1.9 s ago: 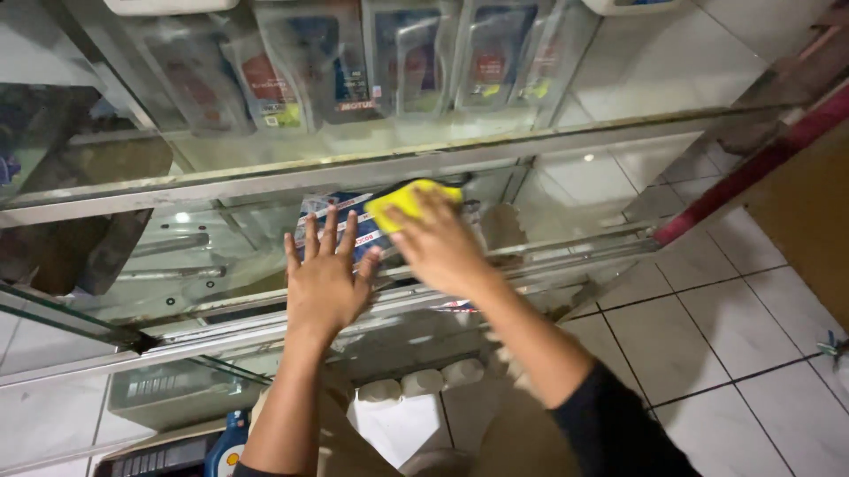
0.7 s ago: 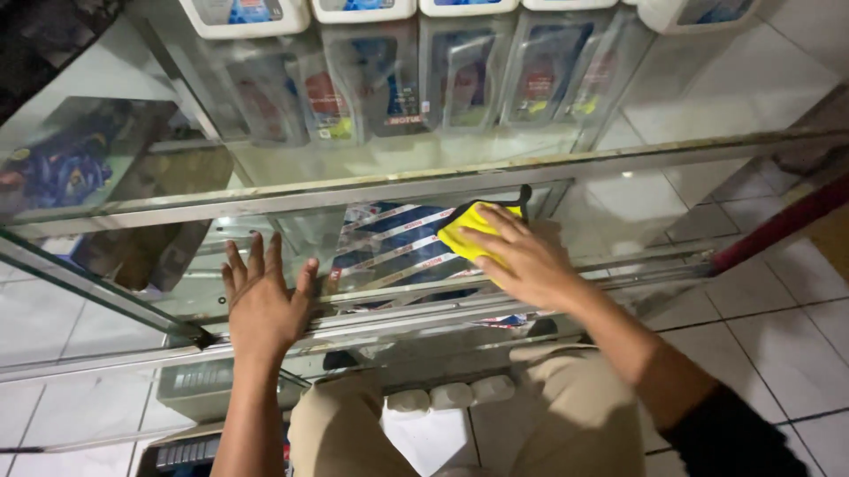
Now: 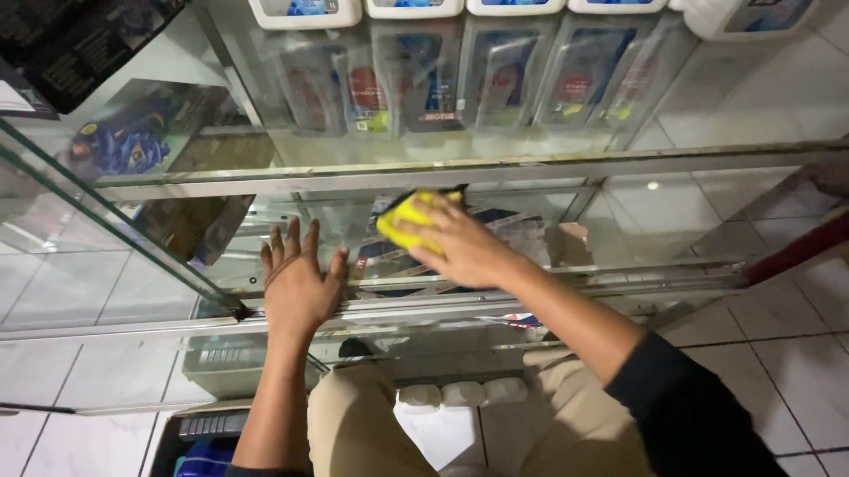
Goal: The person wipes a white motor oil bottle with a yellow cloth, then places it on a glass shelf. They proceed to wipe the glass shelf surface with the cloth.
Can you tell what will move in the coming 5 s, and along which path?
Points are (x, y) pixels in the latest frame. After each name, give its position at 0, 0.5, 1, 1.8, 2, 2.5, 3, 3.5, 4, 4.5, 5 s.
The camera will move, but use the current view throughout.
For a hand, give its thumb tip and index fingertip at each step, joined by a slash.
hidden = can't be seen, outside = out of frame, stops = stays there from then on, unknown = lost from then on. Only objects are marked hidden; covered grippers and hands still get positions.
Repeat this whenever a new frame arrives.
yellow cloth with dark edging: (417, 219) (491, 154) (331, 180) (345, 251) (468, 217) (474, 210) (336, 241) (425, 199) (327, 160) (344, 242) (555, 198)
left hand: (346, 253)/(315, 227) (339, 240)/(307, 218) (330, 235)/(298, 212) (315, 242)/(255, 210) (336, 248)/(294, 219) (327, 227)/(289, 208) (327, 233)/(286, 209) (340, 235)/(291, 207) (332, 239)/(294, 211) (329, 234)/(293, 213) (368, 239)/(325, 217)
right hand: (413, 251)/(395, 224) (465, 177)/(471, 161) (321, 215)/(320, 183) (355, 281)/(370, 272) (460, 241)/(454, 207) (459, 234)/(460, 229) (312, 292)/(343, 282) (408, 229)/(403, 202) (289, 200)/(301, 194) (333, 286)/(349, 276) (528, 218)/(526, 191)

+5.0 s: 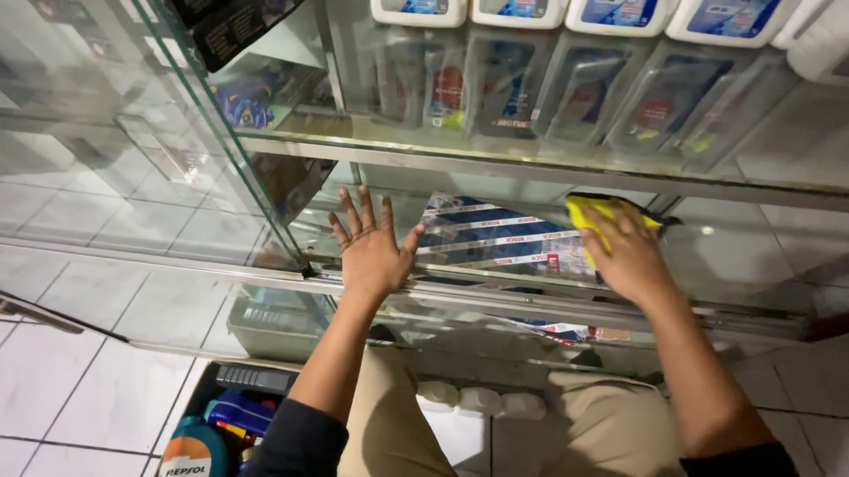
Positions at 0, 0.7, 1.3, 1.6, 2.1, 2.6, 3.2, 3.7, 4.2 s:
yellow cloth with dark edging: (610, 220) (421, 205) (356, 187) (477, 168) (469, 194) (550, 209) (541, 163) (522, 211) (476, 193)
left hand: (424, 229)/(386, 204) (414, 219)/(381, 198) (398, 209)/(377, 190) (408, 219)/(384, 196) (413, 214)/(394, 199) (475, 234)/(449, 202) (489, 240)/(454, 207) (492, 244)/(453, 205) (495, 248)/(459, 209)
right hand: (580, 235)/(581, 209) (430, 240)/(406, 204) (357, 196)/(358, 182) (477, 193)/(474, 199) (440, 216)/(452, 221) (538, 233)/(536, 222) (514, 184)/(521, 162) (512, 236)/(504, 213) (474, 201)/(473, 210)

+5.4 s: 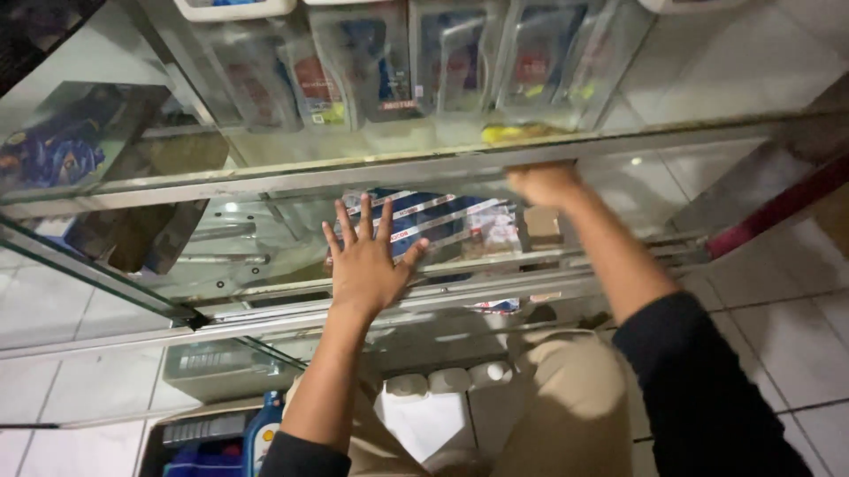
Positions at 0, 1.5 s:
yellow cloth with dark edging: (523, 136) (488, 217)
right hand: (507, 177)/(521, 187) (483, 237)/(476, 205)

